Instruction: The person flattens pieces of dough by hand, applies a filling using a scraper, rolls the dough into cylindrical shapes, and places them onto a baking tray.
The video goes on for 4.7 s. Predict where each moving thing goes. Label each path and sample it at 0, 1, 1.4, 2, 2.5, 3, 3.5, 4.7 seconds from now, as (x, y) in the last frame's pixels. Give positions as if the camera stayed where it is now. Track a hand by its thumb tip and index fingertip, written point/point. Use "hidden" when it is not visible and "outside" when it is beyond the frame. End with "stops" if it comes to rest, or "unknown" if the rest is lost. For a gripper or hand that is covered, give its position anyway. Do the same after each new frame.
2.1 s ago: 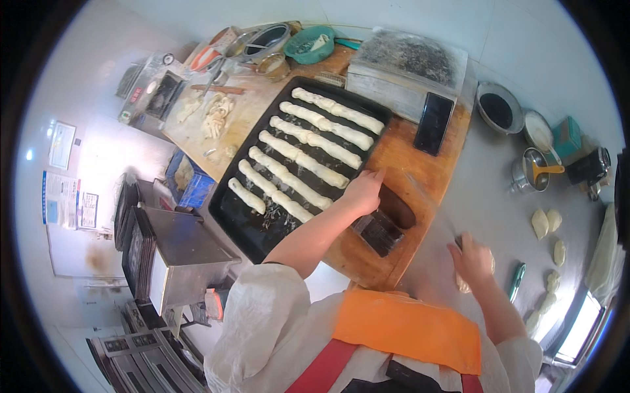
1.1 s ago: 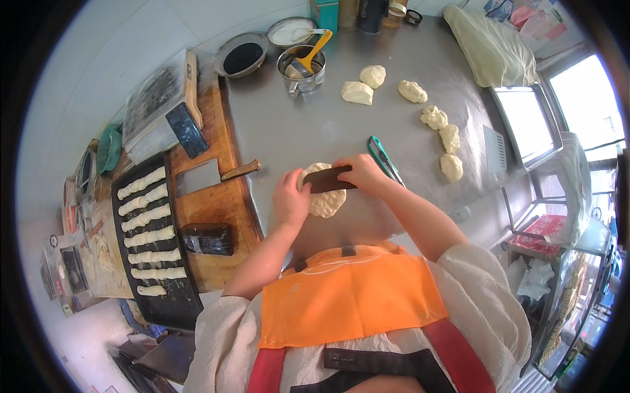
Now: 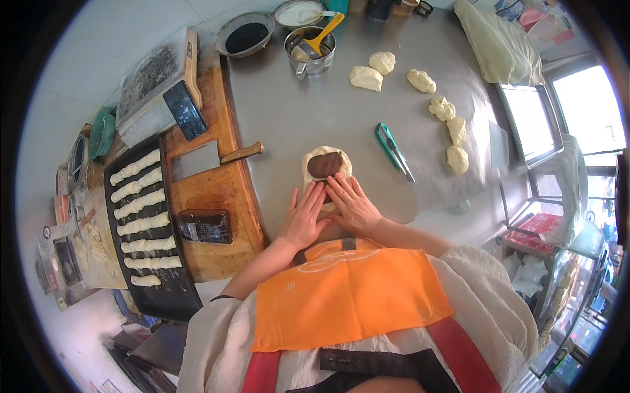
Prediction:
pale dough piece: (327, 173) (331, 160) (325, 140) (314, 182) (259, 251) (242, 270) (262, 239) (325, 201)
left hand: (330, 219)/(324, 188) (345, 177)/(333, 147) (333, 150)/(321, 126) (337, 196)/(331, 182) (272, 272)/(272, 251) (259, 285)/(260, 277) (277, 272)/(274, 251) (324, 239)/(319, 229)
right hand: (329, 217)/(328, 185) (341, 129)/(344, 117) (358, 176)/(362, 162) (297, 181)/(294, 165) (245, 232)/(237, 231) (226, 258)/(215, 253) (247, 231)/(248, 213) (311, 196)/(311, 189)

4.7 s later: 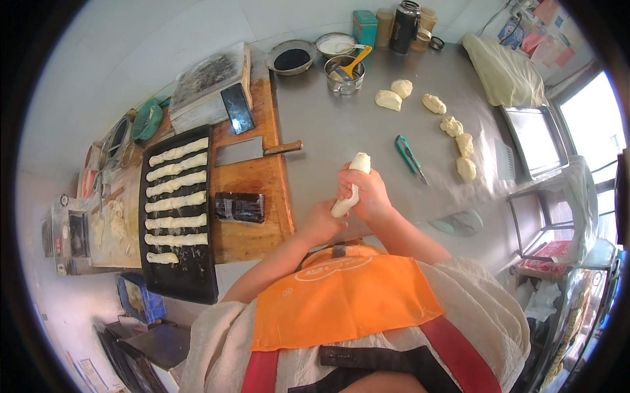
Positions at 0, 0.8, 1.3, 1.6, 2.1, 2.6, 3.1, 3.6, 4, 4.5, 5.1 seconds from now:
pale dough piece: (351, 187) (348, 212) (341, 205) (226, 253) (199, 253) (205, 256) (203, 256) (206, 255) (198, 256) (193, 258) (193, 258)
left hand: (348, 224)/(343, 216) (352, 230)/(349, 204) (325, 217)/(323, 207) (212, 266)/(208, 254) (189, 261)/(180, 251) (194, 262)/(193, 251) (189, 265)/(183, 245) (193, 246)/(193, 229) (191, 261)/(189, 248) (172, 259)/(168, 248) (159, 253)/(157, 241)
right hand: (343, 174)/(343, 170) (345, 239)/(342, 209) (354, 204)/(347, 188) (239, 256)/(234, 246) (210, 261)/(205, 254) (206, 262)/(203, 256) (207, 257)/(205, 253) (220, 242)/(218, 237) (217, 263)/(212, 254) (182, 261)/(180, 254) (178, 258)/(176, 248)

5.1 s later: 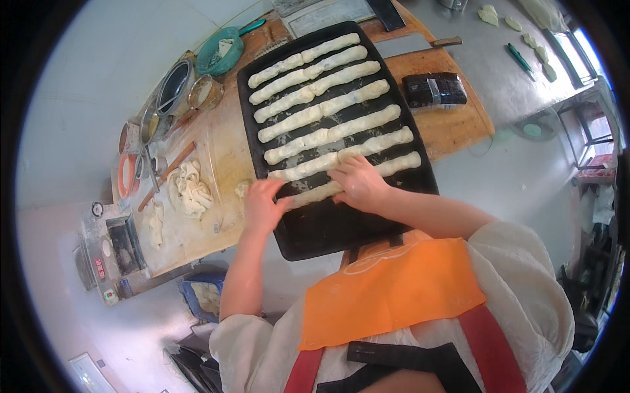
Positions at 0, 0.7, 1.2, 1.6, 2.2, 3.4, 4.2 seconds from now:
pale dough piece: (548, 72) (548, 72) (548, 72) (547, 73) (516, 56) (509, 55) (504, 61)
short rolled dough stick: (310, 196) (324, 187) stops
left hand: (287, 202)/(282, 185) (307, 202)/(292, 175) (399, 151)/(383, 128) (455, 110)/(446, 88) (507, 53)/(502, 53) (494, 41)/(482, 49) (475, 56)/(463, 69)
right hand: (337, 189)/(334, 175) (388, 151)/(387, 134) (506, 118)/(507, 108) (543, 80)/(552, 80) (514, 54)/(509, 51) (501, 32)/(497, 43) (496, 77)/(496, 71)

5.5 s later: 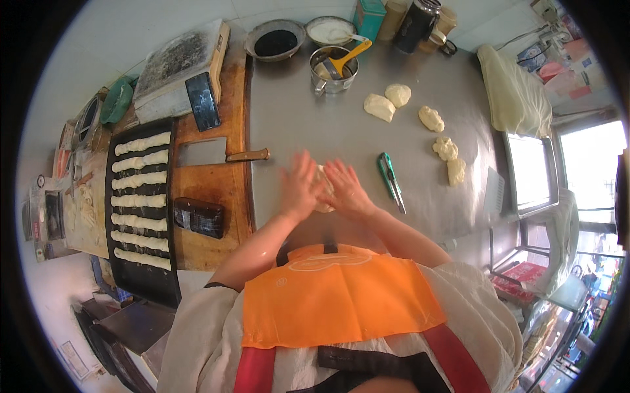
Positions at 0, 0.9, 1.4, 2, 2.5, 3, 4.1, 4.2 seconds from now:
cleaver with wooden handle: (211, 152) (211, 152) (211, 152) (211, 152) (197, 185) (186, 208) (197, 211) (200, 211)
left hand: (323, 190)/(314, 162) (313, 205)/(315, 184) (316, 207)/(312, 177) (277, 222)/(271, 205) (207, 222)/(197, 211) (213, 227)/(199, 216) stops
right hand: (320, 203)/(325, 163) (320, 209)/(321, 177) (330, 213)/(330, 180) (297, 186)/(289, 168) (250, 208)/(253, 191) (234, 235)/(243, 219) (239, 235)/(253, 222) (240, 235)/(254, 222)

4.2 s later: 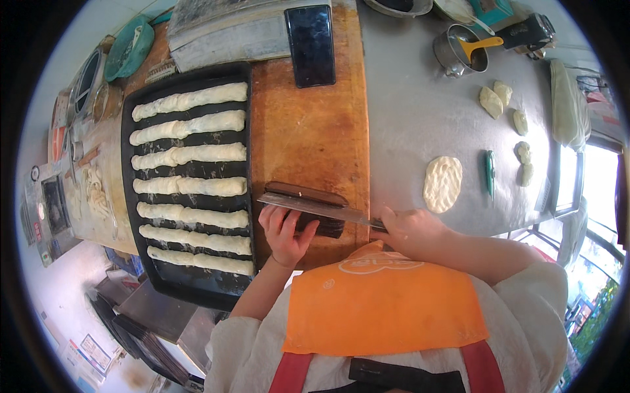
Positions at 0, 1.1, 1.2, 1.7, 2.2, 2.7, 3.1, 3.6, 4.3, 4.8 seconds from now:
pale dough piece: (442, 184) (442, 184) (442, 184) (442, 184) (442, 184) (442, 184) (442, 184) (434, 180) (439, 179) (448, 162)
cleaver with wooden handle: (315, 208) (329, 203) (357, 209) (322, 129) stops
slice of dark brown filling: (306, 193) (306, 193) (306, 193) (343, 199) (449, 203) (435, 166) (436, 170) (434, 168) (435, 169) hidden
left hand: (315, 221)/(298, 208) (282, 198)/(271, 185) (277, 180)/(266, 161) (328, 210)/(318, 196) (429, 197)/(427, 189) (440, 196)/(443, 167) (426, 179)/(415, 155) (419, 219)/(427, 188) (408, 187)/(405, 183) (446, 177)/(453, 144)
right hand: (366, 234)/(384, 218) (382, 230)/(394, 215) (401, 231)/(412, 218) (361, 194)/(357, 160) (453, 206)/(446, 187) (445, 175)/(443, 155) (434, 202)/(440, 174) (422, 213)/(431, 183) (415, 209)/(423, 187) (467, 142)/(469, 133)

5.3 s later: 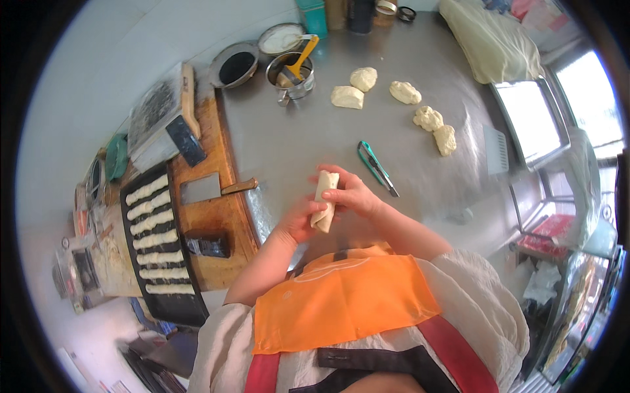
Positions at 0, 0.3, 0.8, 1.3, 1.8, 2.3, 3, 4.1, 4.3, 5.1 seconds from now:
pale dough piece: (325, 200) (313, 210) (284, 219) (280, 205) (289, 207) (288, 220) (318, 198) (321, 218) (315, 202) (318, 208)
left hand: (324, 203)/(333, 191) (332, 222)/(329, 210) (307, 243)/(310, 225) (296, 216)/(293, 203) (308, 231)/(306, 220) (310, 240)/(308, 220) (320, 225)/(316, 216) (331, 236)/(315, 209) (324, 197)/(304, 175) (315, 220)/(298, 195)
right hand: (322, 195)/(320, 173) (301, 209)/(296, 181) (273, 191)/(266, 174) (265, 216)/(263, 196) (270, 203)/(271, 186) (272, 205)/(267, 184) (317, 179)/(315, 172) (332, 237)/(329, 207) (321, 221)/(316, 189) (333, 222)/(331, 187)

